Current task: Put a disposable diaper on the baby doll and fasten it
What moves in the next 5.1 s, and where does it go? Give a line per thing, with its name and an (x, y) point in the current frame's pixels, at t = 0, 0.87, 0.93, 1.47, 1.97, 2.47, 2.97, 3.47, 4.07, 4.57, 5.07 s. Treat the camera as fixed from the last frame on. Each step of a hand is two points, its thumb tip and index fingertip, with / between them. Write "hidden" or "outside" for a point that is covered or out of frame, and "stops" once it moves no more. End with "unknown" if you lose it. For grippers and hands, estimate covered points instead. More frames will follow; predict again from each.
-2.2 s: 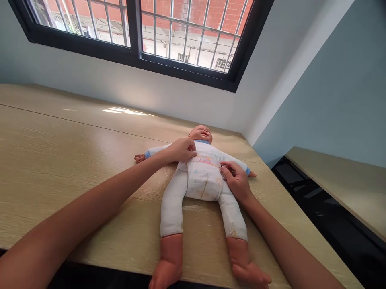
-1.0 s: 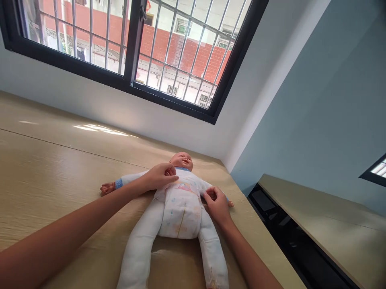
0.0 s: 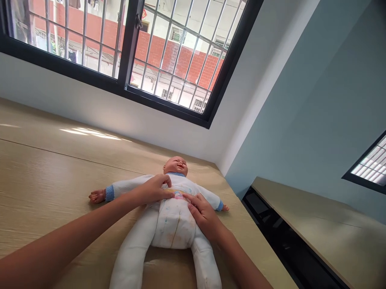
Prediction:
left hand: (176, 194)/(170, 189) (171, 197)/(174, 192) (170, 198)/(173, 192) (169, 191)/(169, 192) (168, 183)/(163, 186) (173, 187)/(169, 190) (177, 194)/(170, 184) (164, 195)/(166, 184) (162, 190)/(165, 182) (155, 217)/(165, 211) (157, 208)/(164, 210)
right hand: (190, 204)/(183, 194) (192, 205)/(189, 201) (192, 205)/(188, 201) (192, 205)/(188, 201) (192, 206)/(188, 202) (192, 206)/(189, 202) (192, 206)/(189, 202) (192, 206)/(188, 202) (196, 208)/(199, 214) (192, 224)/(202, 224) (190, 217)/(202, 220)

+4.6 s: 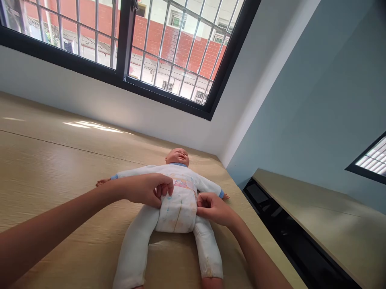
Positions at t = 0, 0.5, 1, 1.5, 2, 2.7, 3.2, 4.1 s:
white disposable diaper: (179, 206) (180, 205) (179, 204) (179, 203) (180, 204) (179, 206) (179, 207) (191, 223)
left hand: (159, 203)/(169, 198) (161, 195)/(167, 197) (160, 203)/(157, 206) (170, 185)/(164, 192) (175, 181)/(167, 193) (175, 192)/(167, 187) (177, 192)/(170, 184) (162, 225)/(174, 229)
right hand: (194, 210)/(204, 210) (192, 204)/(204, 207) (199, 208)/(211, 215) (197, 198)/(202, 204) (197, 197)/(203, 205) (187, 183)/(192, 190) (188, 184)/(192, 190) (202, 183)/(202, 191)

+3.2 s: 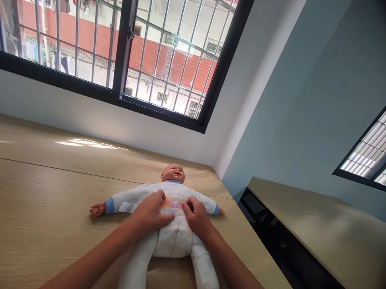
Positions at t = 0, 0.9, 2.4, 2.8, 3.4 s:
baby doll in white outfit: (173, 212) (173, 212) (169, 205) stops
white disposable diaper: (174, 229) (187, 248) hidden hidden (192, 280)
left hand: (173, 213)/(165, 204) (158, 257)/(169, 258) unknown
right hand: (184, 202)/(187, 209) (197, 201)/(198, 209) (190, 203)/(184, 204) unknown

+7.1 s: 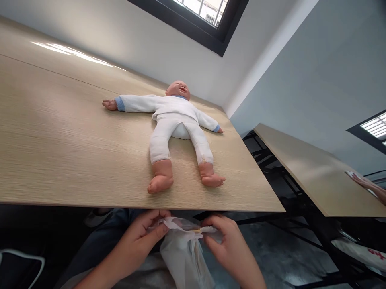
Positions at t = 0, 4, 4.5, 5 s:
white disposable diaper: (185, 252) hidden (183, 151) (188, 151)

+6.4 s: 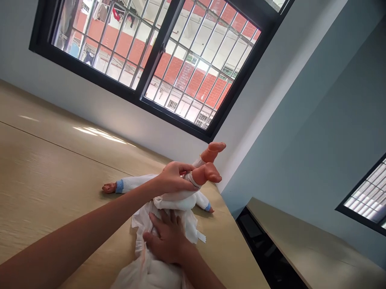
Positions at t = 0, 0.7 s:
white disposable diaper: (159, 249) (166, 244)
left hand: (198, 187)/(197, 178) (195, 180)/(197, 172)
right hand: (145, 235)/(150, 213) (148, 219)/(154, 199)

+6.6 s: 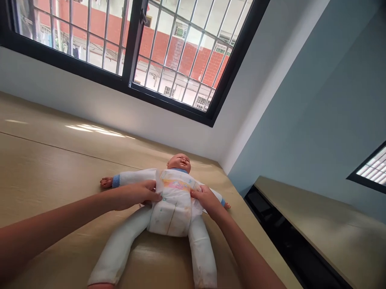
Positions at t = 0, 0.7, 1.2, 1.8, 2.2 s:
white disposable diaper: (174, 205) (172, 208) (172, 216) (172, 222) (172, 220)
left hand: (162, 197)/(157, 194) (150, 173)/(155, 171) (193, 201)/(195, 204) (193, 214)/(200, 208) (199, 208)/(194, 206)
right hand: (189, 192)/(188, 192) (188, 193)/(189, 197) (197, 184)/(198, 194) (203, 210)/(207, 210) (203, 205)/(206, 205)

